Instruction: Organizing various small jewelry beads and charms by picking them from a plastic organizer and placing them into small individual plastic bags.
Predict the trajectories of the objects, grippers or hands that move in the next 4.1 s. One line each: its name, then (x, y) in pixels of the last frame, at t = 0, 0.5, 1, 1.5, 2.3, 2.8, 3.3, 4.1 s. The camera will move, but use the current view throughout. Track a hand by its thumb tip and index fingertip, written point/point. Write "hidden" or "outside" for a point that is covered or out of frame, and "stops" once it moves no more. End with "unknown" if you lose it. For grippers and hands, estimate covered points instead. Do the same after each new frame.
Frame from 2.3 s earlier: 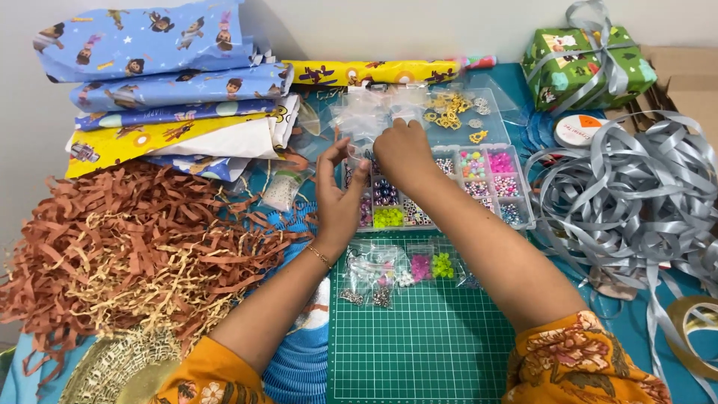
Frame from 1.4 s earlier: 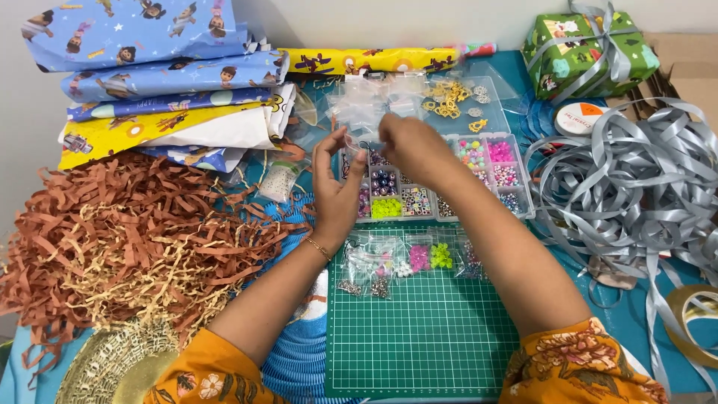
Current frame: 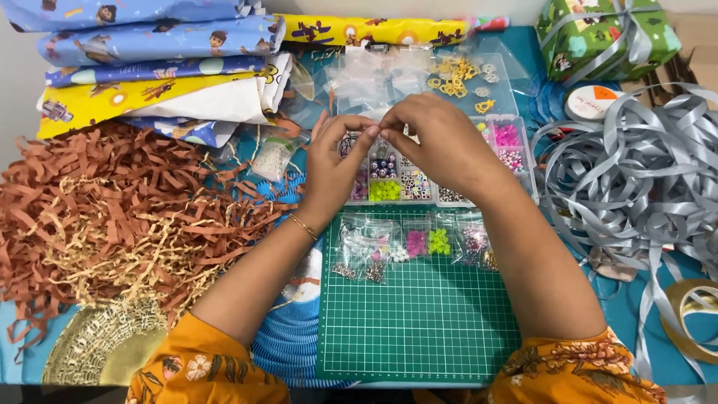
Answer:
small clear zip bag with metal charms: (377, 132) (383, 132) (427, 206) (403, 260) stops
small clear zip bag: hidden hidden hidden hidden (397, 99) (405, 139) (409, 153) (406, 155)
left hand: (376, 128)/(377, 125) (381, 131)/(378, 132) (401, 163)/(408, 112) (328, 94)/(345, 87) (354, 120)/(357, 106) (398, 141)/(401, 129) (401, 153)/(401, 148) (402, 147)/(400, 151)
right hand: (392, 137)/(385, 133) (386, 127)/(398, 127) (429, 210)/(428, 211) (409, 240)/(410, 239) (401, 103)/(411, 98) (412, 151)/(405, 145) (422, 151)/(415, 149) (414, 157)/(420, 155)

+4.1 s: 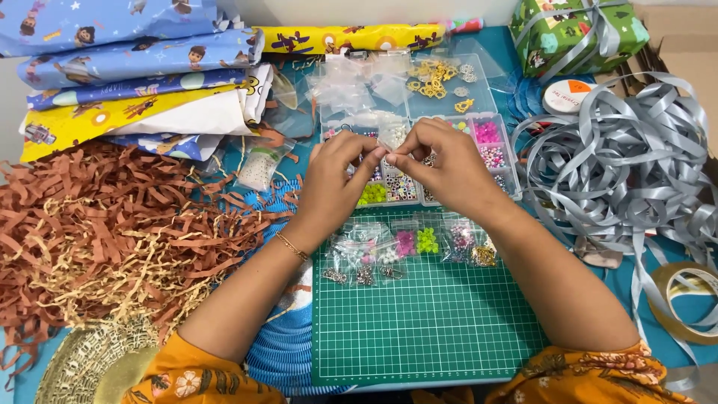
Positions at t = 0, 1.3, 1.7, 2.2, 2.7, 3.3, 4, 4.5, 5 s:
small clear zip bag: (388, 158) (381, 156) (382, 154) (332, 118) (354, 131) (372, 148) (369, 149) stops
left hand: (383, 151)/(381, 154) (384, 156)/(387, 132) (387, 157)/(390, 135) (342, 121)/(337, 104) (367, 142)/(355, 109) (384, 160)/(374, 130) (382, 160)/(372, 130) stops
right hand: (396, 160)/(402, 158) (385, 162)/(382, 160) (383, 164)/(381, 162) (441, 109)/(430, 94) (485, 99)/(483, 77) (506, 130)/(498, 134) (508, 149)/(507, 153) (473, 185)/(482, 180) (474, 186)/(488, 178)

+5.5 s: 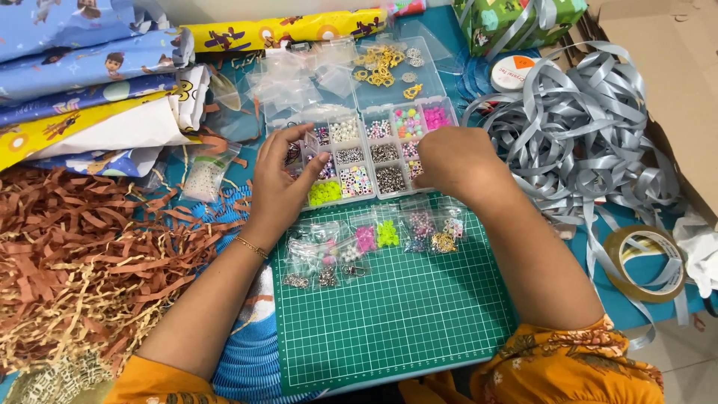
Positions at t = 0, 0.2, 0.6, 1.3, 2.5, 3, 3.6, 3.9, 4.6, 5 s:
small clear zip bag: (311, 145) (310, 144) (311, 144) (312, 145) (294, 135) (288, 129) (235, 116) (226, 112) (221, 108) (219, 110)
left hand: (326, 154)/(310, 125) (325, 153)/(310, 126) (324, 154)/(311, 126) (326, 156)/(312, 127) (310, 144)/(288, 116) (302, 136)/(285, 112) (251, 122)/(224, 99) (244, 117)/(217, 94) (236, 116)/(210, 92) (234, 115)/(207, 92)
right hand: (418, 181)/(435, 169) (424, 177)/(439, 165) (430, 179)/(445, 166) (434, 176)/(449, 158) (458, 134)/(451, 128) (457, 133)/(444, 123) (306, 158)/(294, 151) (297, 162)/(292, 157) (290, 158)/(294, 145) (287, 142)/(290, 147)

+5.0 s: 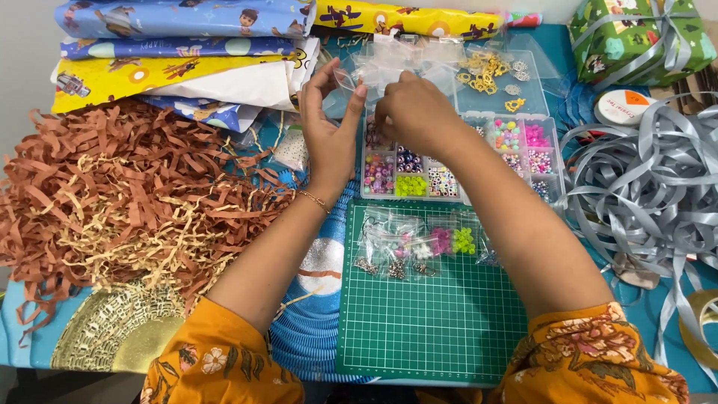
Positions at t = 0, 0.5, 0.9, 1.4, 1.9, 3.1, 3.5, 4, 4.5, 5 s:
small clear zip bag: (346, 82) (351, 84) (354, 87) (382, 113) (382, 115) (392, 121) (386, 117) (398, 123) stops
left hand: (361, 90)/(337, 62) (367, 94)/(346, 66) (371, 97)/(349, 69) (398, 121)/(378, 91) (396, 121)/(376, 93) (405, 130)/(392, 105) (401, 125)/(384, 102) (416, 136)/(399, 106) (409, 134)/(396, 108) (414, 139)/(397, 111)
right hand: (381, 127)/(381, 133) (383, 101)/(387, 96) (386, 118)/(390, 115) (397, 176)/(394, 170) (381, 191)/(380, 180) (407, 118)/(405, 114) (392, 182)/(393, 182) (499, 138)/(494, 141) (495, 144)/(496, 146) (469, 150)/(479, 149)

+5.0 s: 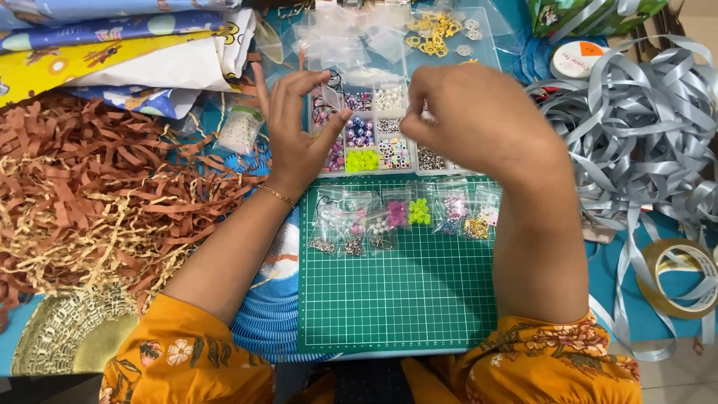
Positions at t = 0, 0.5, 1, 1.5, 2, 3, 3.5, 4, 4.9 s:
small clear zip bag: (331, 99) (335, 104) (337, 106) (302, 82) (298, 80) (299, 81) (298, 81) (295, 80) (290, 78)
left hand: (350, 110)/(330, 81) (354, 112)/(338, 80) (355, 109)/(344, 80) (318, 93)/(296, 56) (316, 90)/(294, 57) (314, 93)/(296, 59) (315, 93)/(294, 61) (313, 92)/(292, 61) (308, 87)/(285, 59)
right hand: (407, 116)/(419, 115) (599, 33)/(608, 90) (357, 103)/(350, 91) (339, 133)/(341, 130) (333, 141)/(345, 146) (323, 162)/(332, 153) (333, 114)/(337, 125) (322, 161)/(331, 147) (339, 140)/(335, 138)

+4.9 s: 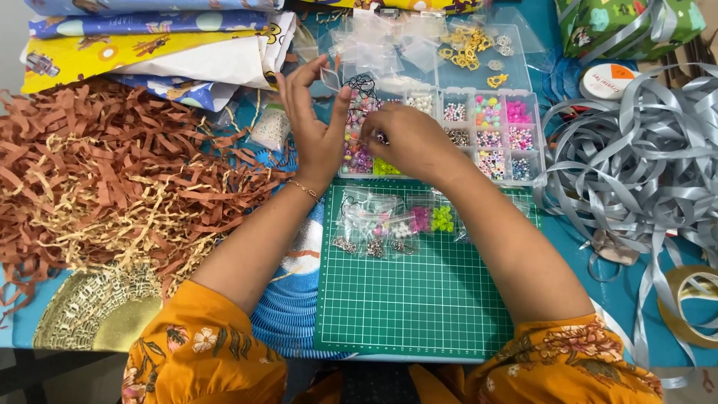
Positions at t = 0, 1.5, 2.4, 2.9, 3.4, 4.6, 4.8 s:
small clear zip bag: (330, 80) (340, 85) (344, 85) (343, 85) (341, 83) (361, 94) (367, 99)
left hand: (347, 90)/(327, 62) (356, 95)/(339, 66) (361, 96)/(341, 67) (357, 95)/(339, 66) (356, 95)/(339, 65) (377, 104)/(360, 73) (385, 109)/(368, 81)
right hand: (368, 144)/(364, 142) (368, 146)/(363, 148) (374, 130)/(369, 133) (365, 169)/(367, 168) (374, 144)/(371, 147) (413, 84)/(394, 81) (385, 69)/(377, 47)

